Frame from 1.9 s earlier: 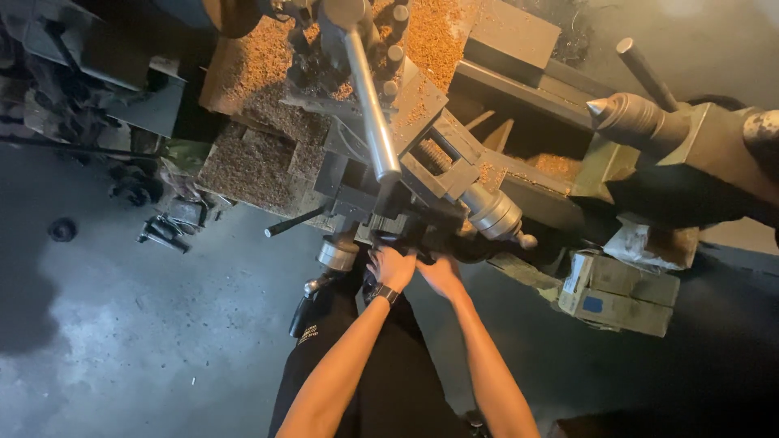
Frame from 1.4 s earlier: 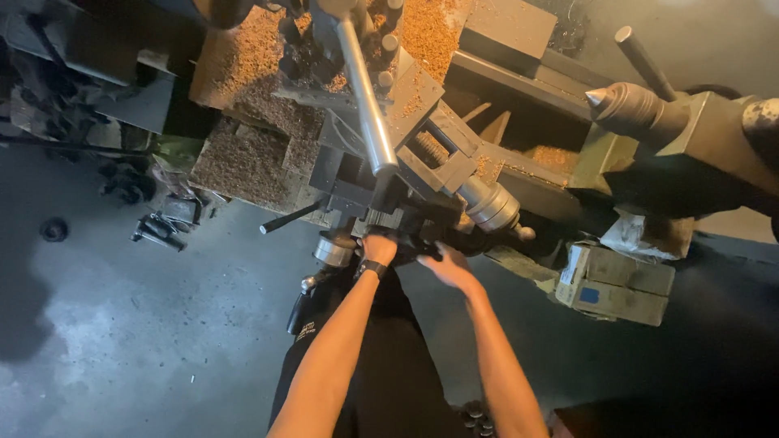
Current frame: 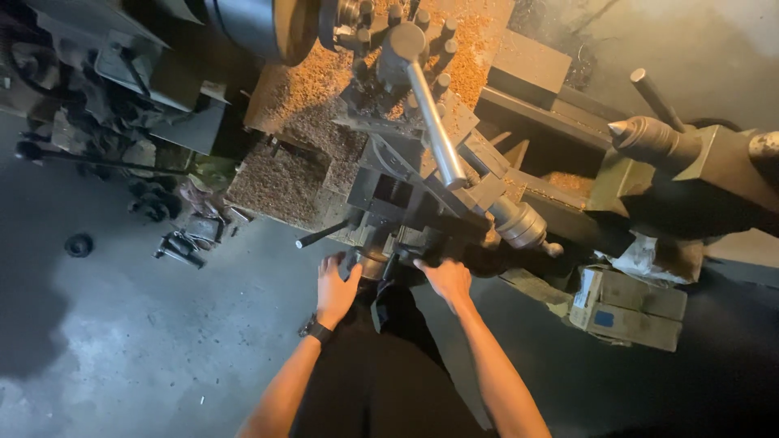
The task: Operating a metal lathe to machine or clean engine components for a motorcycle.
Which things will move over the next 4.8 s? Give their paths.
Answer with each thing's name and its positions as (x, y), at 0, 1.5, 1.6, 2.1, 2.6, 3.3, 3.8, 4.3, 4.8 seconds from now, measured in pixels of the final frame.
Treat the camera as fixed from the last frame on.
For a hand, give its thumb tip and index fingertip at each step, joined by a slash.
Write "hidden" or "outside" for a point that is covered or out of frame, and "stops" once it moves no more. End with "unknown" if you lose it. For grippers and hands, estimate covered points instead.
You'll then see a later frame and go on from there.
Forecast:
left hand: (357, 266)/(345, 254) (365, 274)/(362, 277) (367, 274)/(364, 277) (373, 276)/(377, 278) (371, 277)/(372, 277) (427, 271)/(421, 256) (431, 274)/(410, 271) (440, 277)/(419, 269) (444, 280)/(428, 268)
right hand: (416, 263)/(441, 271) (413, 263)/(419, 267) (412, 263)/(417, 267) (413, 265)/(420, 263) (426, 255)/(436, 262) (457, 262)/(464, 257) (458, 270)/(455, 259) (454, 269)/(451, 262) (447, 264)/(448, 256)

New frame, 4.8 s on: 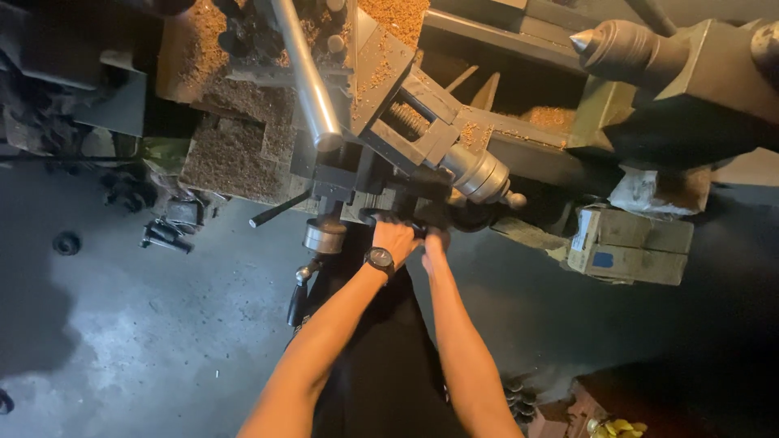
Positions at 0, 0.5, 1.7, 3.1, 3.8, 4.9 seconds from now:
left hand: (421, 242)/(402, 231) (401, 241)/(386, 228) (419, 241)/(405, 228) (414, 238)/(404, 237) (417, 242)/(408, 233) (412, 241)/(395, 234)

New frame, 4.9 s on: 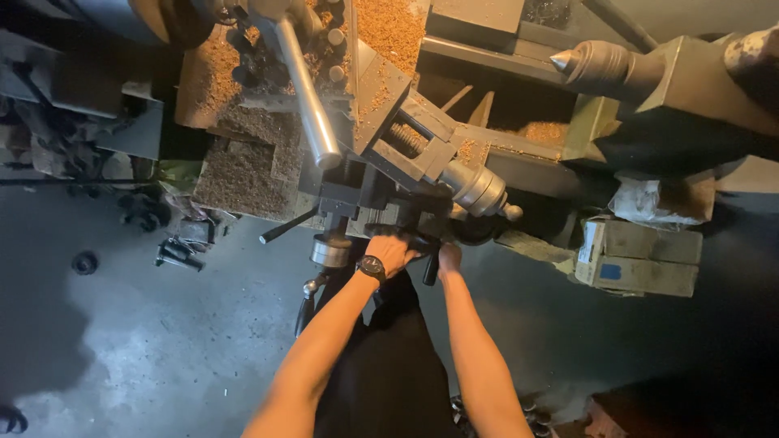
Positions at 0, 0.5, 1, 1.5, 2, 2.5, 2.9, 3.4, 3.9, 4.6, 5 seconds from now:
left hand: (419, 253)/(402, 248) (426, 254)/(411, 239) (409, 253)/(397, 244) (412, 253)/(402, 244) (418, 253)/(407, 249) (422, 256)/(411, 245) (404, 253)/(396, 238) (412, 254)/(388, 253) (420, 254)/(402, 251) (415, 256)/(403, 250) (401, 252)/(388, 248)

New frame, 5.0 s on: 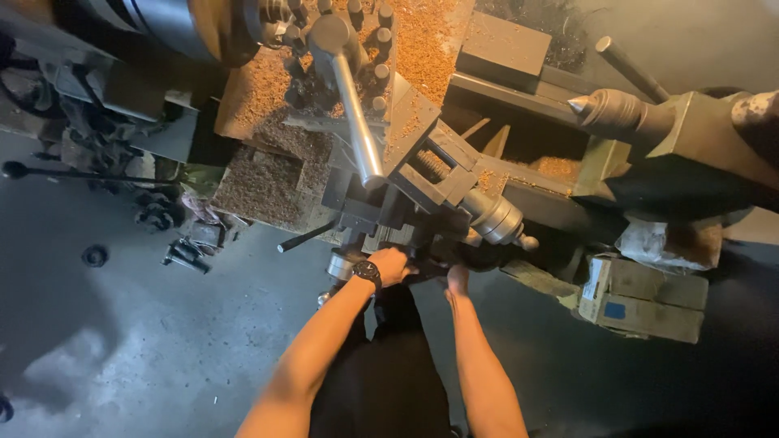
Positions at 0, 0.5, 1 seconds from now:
left hand: (414, 271)/(401, 267) (426, 272)/(409, 268) (445, 285)/(441, 279)

